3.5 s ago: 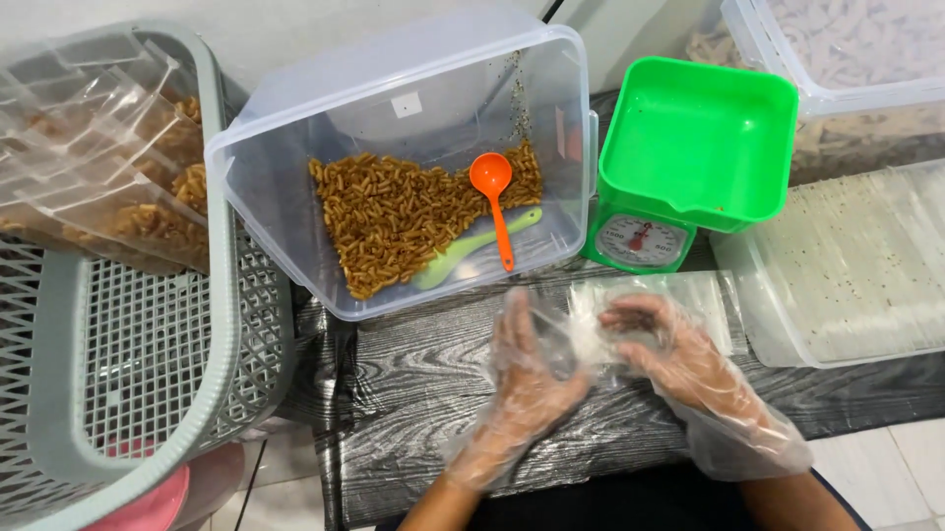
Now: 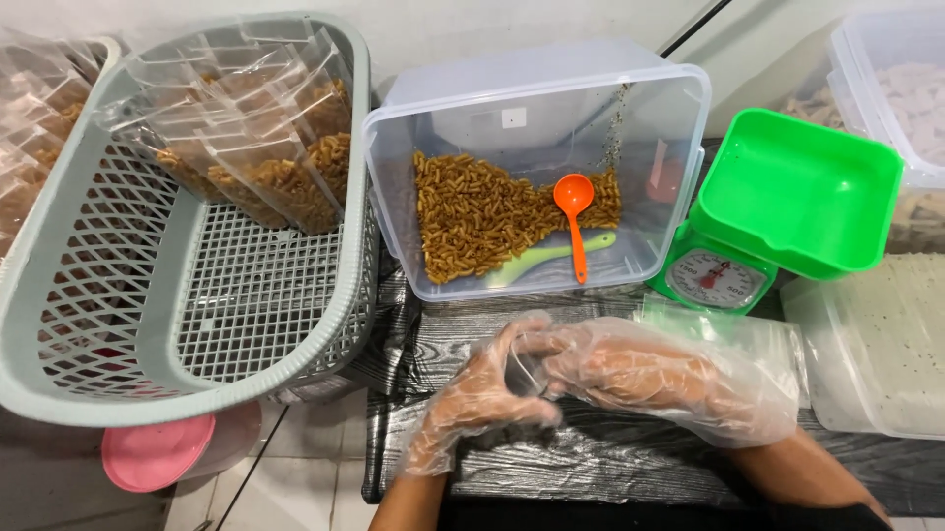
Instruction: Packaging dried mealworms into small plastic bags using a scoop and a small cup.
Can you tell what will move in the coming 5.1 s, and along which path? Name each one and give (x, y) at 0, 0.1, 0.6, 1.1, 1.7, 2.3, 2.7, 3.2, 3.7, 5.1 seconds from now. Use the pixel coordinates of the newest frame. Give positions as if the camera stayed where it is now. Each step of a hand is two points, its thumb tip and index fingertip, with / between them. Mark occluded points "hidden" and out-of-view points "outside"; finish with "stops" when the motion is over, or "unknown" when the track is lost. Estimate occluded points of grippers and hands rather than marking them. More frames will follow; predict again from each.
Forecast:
orange plastic scoop: (574, 220) (574, 220) (574, 219) (566, 194) (578, 192) (577, 194) (539, 199) (499, 189) (530, 163) (530, 195)
small clear plastic bag: (534, 372) (541, 368) (518, 338) (489, 332) (501, 350) (498, 247) (469, 230) stops
left hand: (553, 415)/(548, 319) (569, 391)/(562, 322) (548, 321)/(534, 268) (521, 319)/(511, 264) (529, 326)/(550, 304) (523, 253)/(484, 203) (500, 238)/(446, 200) stops
right hand: (567, 330)/(527, 338) (559, 328)/(542, 306) (568, 268)/(579, 243) (568, 200)/(582, 179) (577, 185)/(579, 188) (565, 204)/(564, 197) (535, 211)/(533, 209) (507, 196)/(504, 194) (544, 183)/(546, 191) (539, 199)/(539, 199)

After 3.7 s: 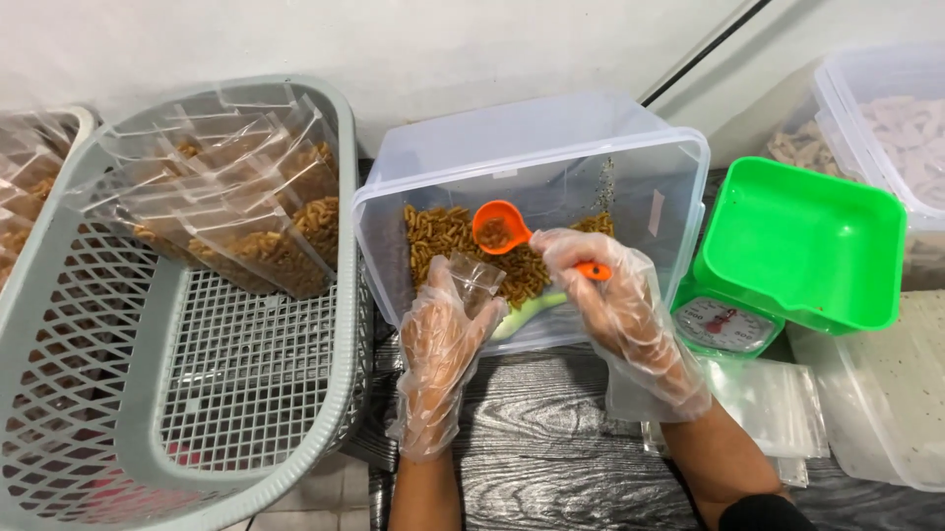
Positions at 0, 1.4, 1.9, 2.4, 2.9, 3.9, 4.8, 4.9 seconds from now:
orange plastic scoop: (530, 240) (528, 258) (541, 238) (507, 253) (519, 239) (517, 258) (500, 252) (521, 240)
right hand: (547, 265)/(549, 271) (539, 265)/(538, 264) (558, 260)/(556, 266) (539, 322)/(526, 317) (558, 306)/(538, 302) (524, 261)/(525, 257) (543, 324)/(526, 314) (559, 306)/(542, 295)

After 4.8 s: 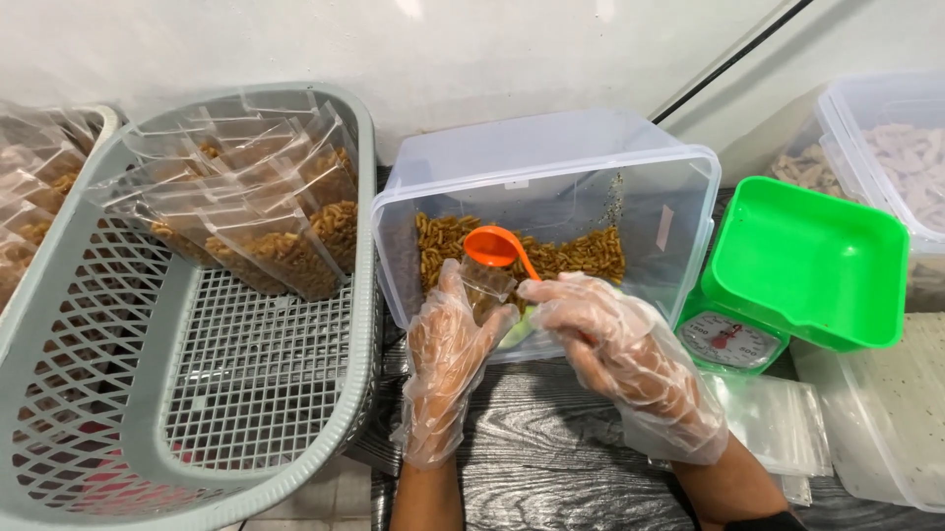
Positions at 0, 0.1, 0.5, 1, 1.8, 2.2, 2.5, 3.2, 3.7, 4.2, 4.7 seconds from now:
orange plastic scoop: (518, 257) (538, 246) (611, 233) (548, 262) (527, 256) (534, 250) (527, 262) (525, 262) (588, 272) (536, 264) (545, 244)
right hand: (557, 329)/(541, 318) (573, 312)/(557, 300) (583, 259)/(579, 254) (551, 272)/(549, 267) (539, 262)/(540, 258) (562, 282)/(559, 281) (561, 308)/(555, 303) (562, 310)/(553, 306) (575, 265)/(575, 260) (535, 274)/(533, 272) (565, 266)/(563, 266)

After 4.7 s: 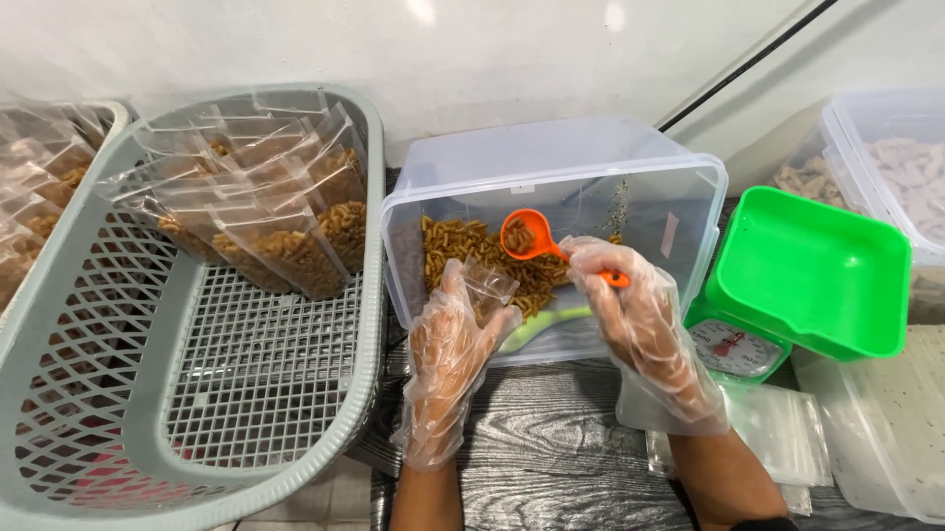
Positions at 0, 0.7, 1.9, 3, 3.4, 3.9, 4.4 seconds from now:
orange plastic scoop: (552, 248) (524, 252) (551, 256) (528, 256) (516, 258) (539, 269) (555, 276)
right hand: (572, 270)/(570, 270) (569, 333)/(554, 322) (548, 268)/(548, 269) (562, 295)/(557, 296) (567, 337)/(553, 328) (586, 271)/(586, 266) (544, 283)/(544, 280)

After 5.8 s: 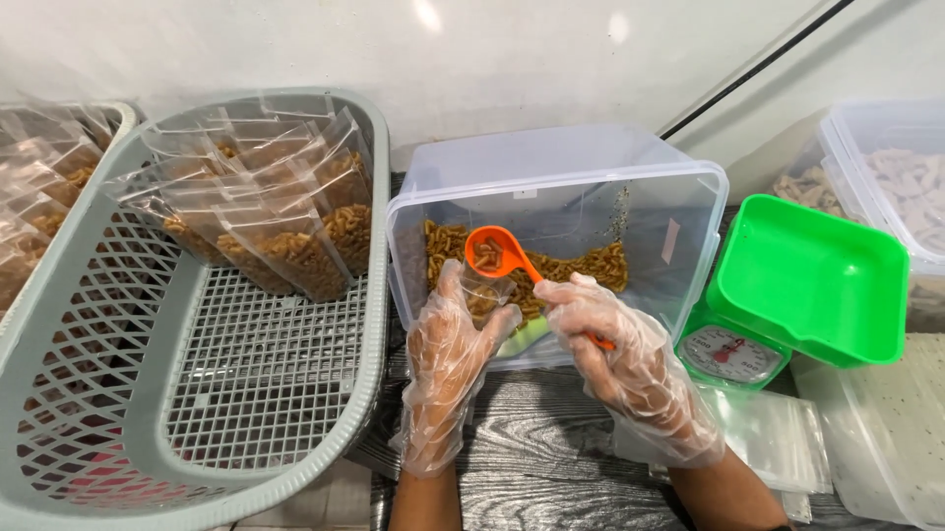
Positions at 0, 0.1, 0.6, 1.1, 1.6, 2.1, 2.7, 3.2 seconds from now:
orange plastic scoop: (523, 263) (519, 260) (585, 250) (565, 261) (551, 269) (536, 269) (560, 261) (550, 263)
small clear plastic bag: (484, 298) (484, 298) (479, 306) (478, 314) (481, 314) (478, 318) (494, 320) (489, 315)
right hand: (562, 337)/(554, 324) (565, 342)/(553, 331) (599, 273)/(594, 263) (576, 259)/(571, 254) (557, 277)/(554, 272) (554, 266)/(552, 261) (594, 303)/(583, 297) (595, 362)/(560, 339)

